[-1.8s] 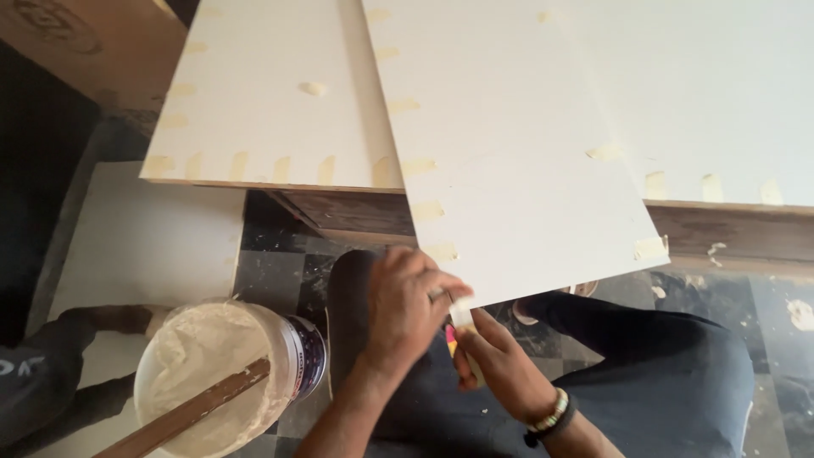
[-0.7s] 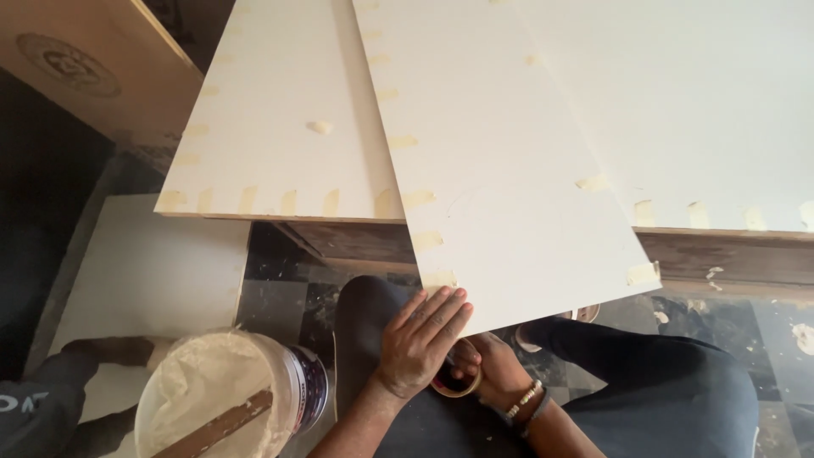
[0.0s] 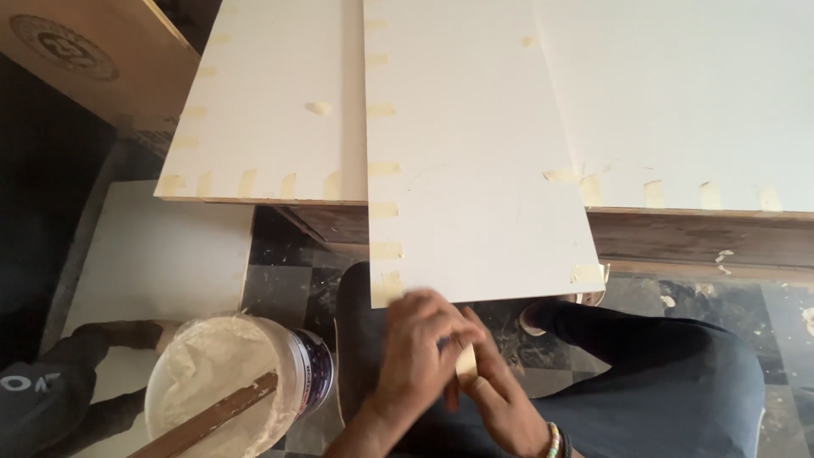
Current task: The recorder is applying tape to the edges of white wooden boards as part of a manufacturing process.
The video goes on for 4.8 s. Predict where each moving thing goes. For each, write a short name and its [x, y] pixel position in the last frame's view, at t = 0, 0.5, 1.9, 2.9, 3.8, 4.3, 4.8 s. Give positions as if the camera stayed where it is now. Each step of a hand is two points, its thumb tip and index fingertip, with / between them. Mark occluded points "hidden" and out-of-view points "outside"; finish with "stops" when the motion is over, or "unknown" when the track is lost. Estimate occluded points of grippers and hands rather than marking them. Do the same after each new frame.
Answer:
narrow white laminated board: [460, 102] [462, 114] [454, 85] [453, 117] [467, 91] [471, 98] [456, 104]
roll of masking tape: [463, 366] [453, 341] [461, 359] [459, 340] [501, 352] [520, 358] [498, 361]
left hand: [483, 333]/[470, 333] [475, 286]/[451, 266] [475, 334]/[467, 335] [453, 304]/[470, 271] [492, 326]/[485, 272] [541, 308]/[532, 306] [545, 313]/[533, 263]
right hand: [465, 373]/[468, 311] [461, 327]/[452, 296] [458, 370]/[466, 308] [469, 317]/[452, 324] [503, 355]/[504, 318] [525, 348]/[517, 307] [513, 329]/[505, 312]

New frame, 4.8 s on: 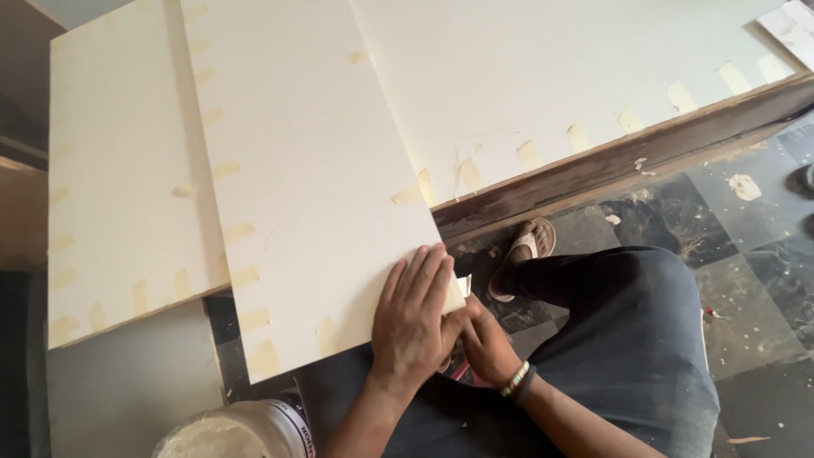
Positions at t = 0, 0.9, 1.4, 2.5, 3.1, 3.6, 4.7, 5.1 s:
narrow white laminated board: [295, 127] [290, 124] [280, 139] [306, 136] [306, 156] [355, 154] [361, 174] [339, 188]
roll of masking tape: [455, 350] [461, 311] [431, 354] hidden [391, 281] [375, 322] [285, 394] [281, 376]
left hand: [468, 299]/[439, 255] [430, 289]/[432, 258] [405, 325]/[406, 292] [418, 376]/[434, 358] unknown
right hand: [458, 313]/[448, 298] [460, 272]/[447, 283] [426, 310]/[416, 323] [418, 267]/[417, 294] [372, 239]/[374, 265] [362, 283]/[363, 304] [278, 390]/[262, 350] [274, 359]/[267, 329]

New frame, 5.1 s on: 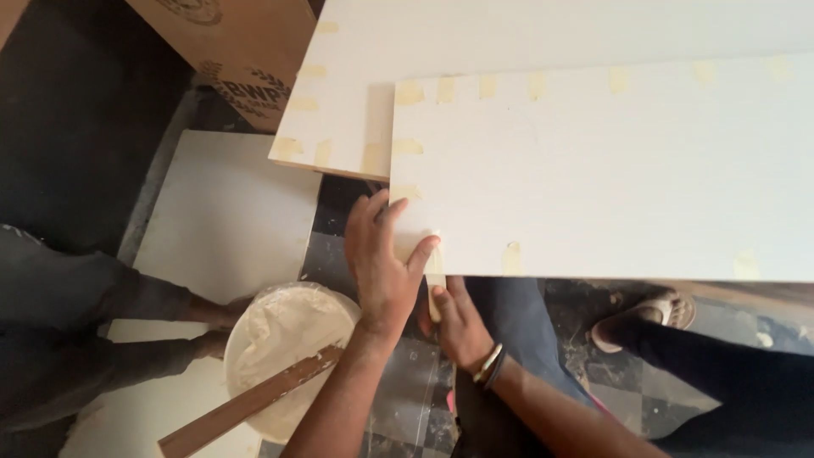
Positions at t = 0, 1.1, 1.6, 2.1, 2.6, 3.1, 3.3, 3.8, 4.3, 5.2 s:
narrow white laminated board: [661, 172] [687, 168] [700, 168] [682, 180] [690, 172] [723, 172] [741, 186] [759, 191] [728, 190] [732, 194]
roll of masking tape: [434, 305] [453, 304] [475, 308] [460, 307] [452, 315] [507, 311] [534, 324] [545, 319] [534, 312] [520, 304]
left hand: [439, 243]/[421, 221] [430, 249]/[449, 208] [485, 276]/[476, 273] [476, 259]/[462, 239] [480, 283]/[478, 234] [462, 256]/[477, 216] [529, 303]/[513, 240] [588, 258]/[574, 254] [580, 294]/[580, 234] [540, 263]/[566, 234]
right hand: [440, 287]/[436, 258] [468, 299]/[453, 274] [477, 316]/[462, 269] [469, 294]/[458, 272] [468, 280]/[458, 305] [516, 313]/[508, 272] [537, 345]/[548, 280] [551, 285]/[533, 298] [553, 282]/[548, 261] [535, 287]/[534, 293]

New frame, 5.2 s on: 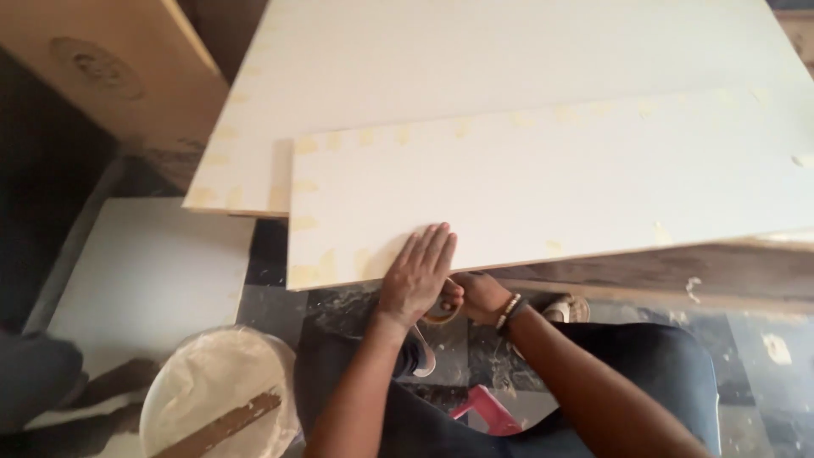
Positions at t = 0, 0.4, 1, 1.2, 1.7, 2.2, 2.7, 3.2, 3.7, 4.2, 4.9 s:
narrow white laminated board: [560, 182] [573, 168] [566, 162] [567, 168] [574, 173] [574, 184] [565, 176] [563, 168] [541, 178] [533, 179] [544, 183]
roll of masking tape: [440, 305] [468, 304] [524, 286] [514, 286] [529, 299] [509, 310] [499, 285] [490, 291] [592, 280] [586, 302] hidden
left hand: [437, 257]/[451, 229] [441, 248]/[454, 224] [519, 271]/[497, 236] [521, 285]/[505, 252] [535, 281]/[525, 279] [521, 237]/[509, 234] [514, 271]/[509, 224] [505, 248]/[509, 217] [594, 280]/[576, 252] [594, 241]/[583, 239] [595, 258]/[598, 209]
right hand: [451, 288]/[451, 295] [475, 288]/[467, 276] [508, 277]/[494, 259] [504, 297]/[497, 263] [534, 315]/[535, 260] [512, 284]/[495, 290] [504, 280]/[501, 257] [511, 253]/[511, 270] [595, 271]/[578, 249] [586, 274]/[570, 283] [583, 270]/[569, 261]

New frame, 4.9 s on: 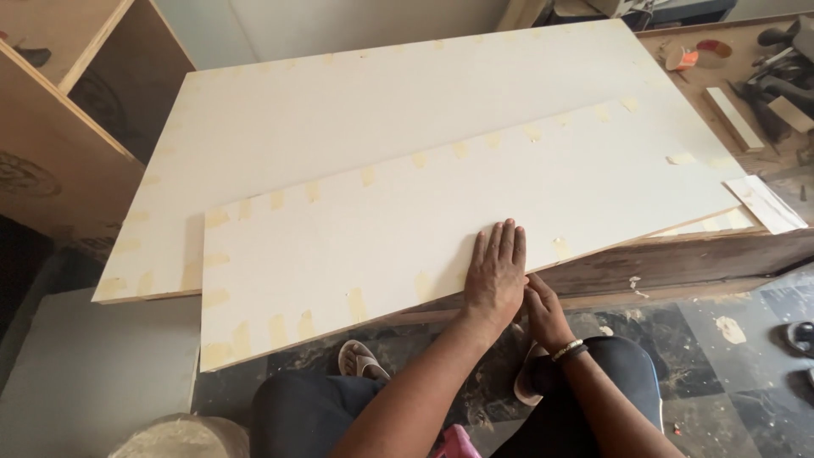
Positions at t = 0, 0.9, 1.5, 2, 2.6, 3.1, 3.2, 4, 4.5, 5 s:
narrow white laminated board: [468, 210] [453, 212] [454, 221] [446, 220] [462, 223] [463, 222] [461, 222] [466, 230] [499, 202] [484, 174]
roll of masking tape: hidden [488, 328] [511, 345] [543, 348] [547, 365] [542, 370] [546, 360] [693, 341] [626, 383] [552, 341]
left hand: [526, 271]/[519, 226] [496, 272]/[503, 251] [526, 337]/[515, 330] [559, 266]/[546, 261] [575, 323]/[585, 274] [579, 310]/[589, 275] [580, 307]/[588, 272] [468, 278]/[441, 241] [427, 203]/[409, 195] [439, 306]/[440, 307]
right hand: [523, 284]/[510, 277] [501, 287]/[494, 298] [508, 358]/[518, 305] [554, 331]/[544, 319] [561, 339]/[548, 330] [569, 327]/[555, 323] [571, 322]/[561, 327] [740, 300]/[723, 301] [665, 372]/[657, 368] [609, 323]/[584, 321]

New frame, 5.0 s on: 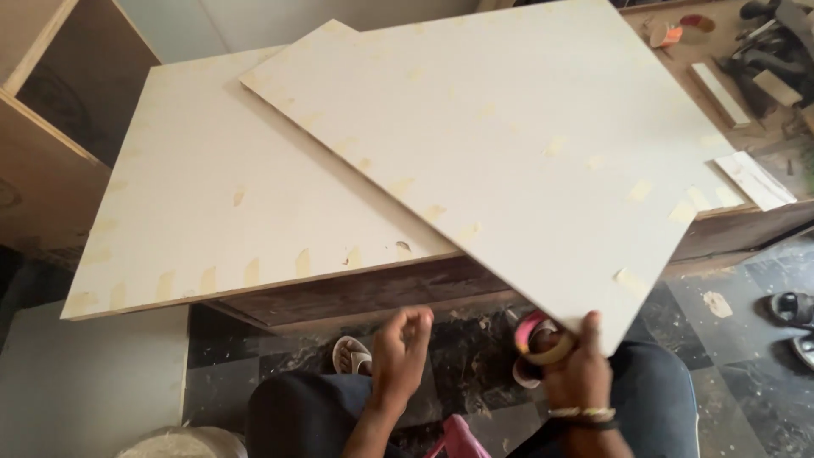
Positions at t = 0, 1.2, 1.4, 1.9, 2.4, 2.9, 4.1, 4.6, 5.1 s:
roll of masking tape: [543, 338] [491, 323] [492, 323] [494, 325] [532, 351] [522, 349] [554, 390] [559, 392] hidden
left hand: [426, 314]/[428, 313] [531, 264]/[517, 245] [528, 290]/[536, 258] [519, 270]/[535, 251] [545, 342]/[535, 333] [577, 298]/[567, 290] [568, 324]/[582, 296] [607, 350]/[597, 340] [608, 364]/[615, 320]
right hand: [598, 318]/[574, 315] [499, 310]/[503, 289] [506, 310]/[501, 304] [518, 304]/[508, 308] [524, 349]/[532, 322] [537, 331]/[520, 332] [561, 382]/[567, 352] [564, 378]/[559, 361] [568, 368]/[554, 361]

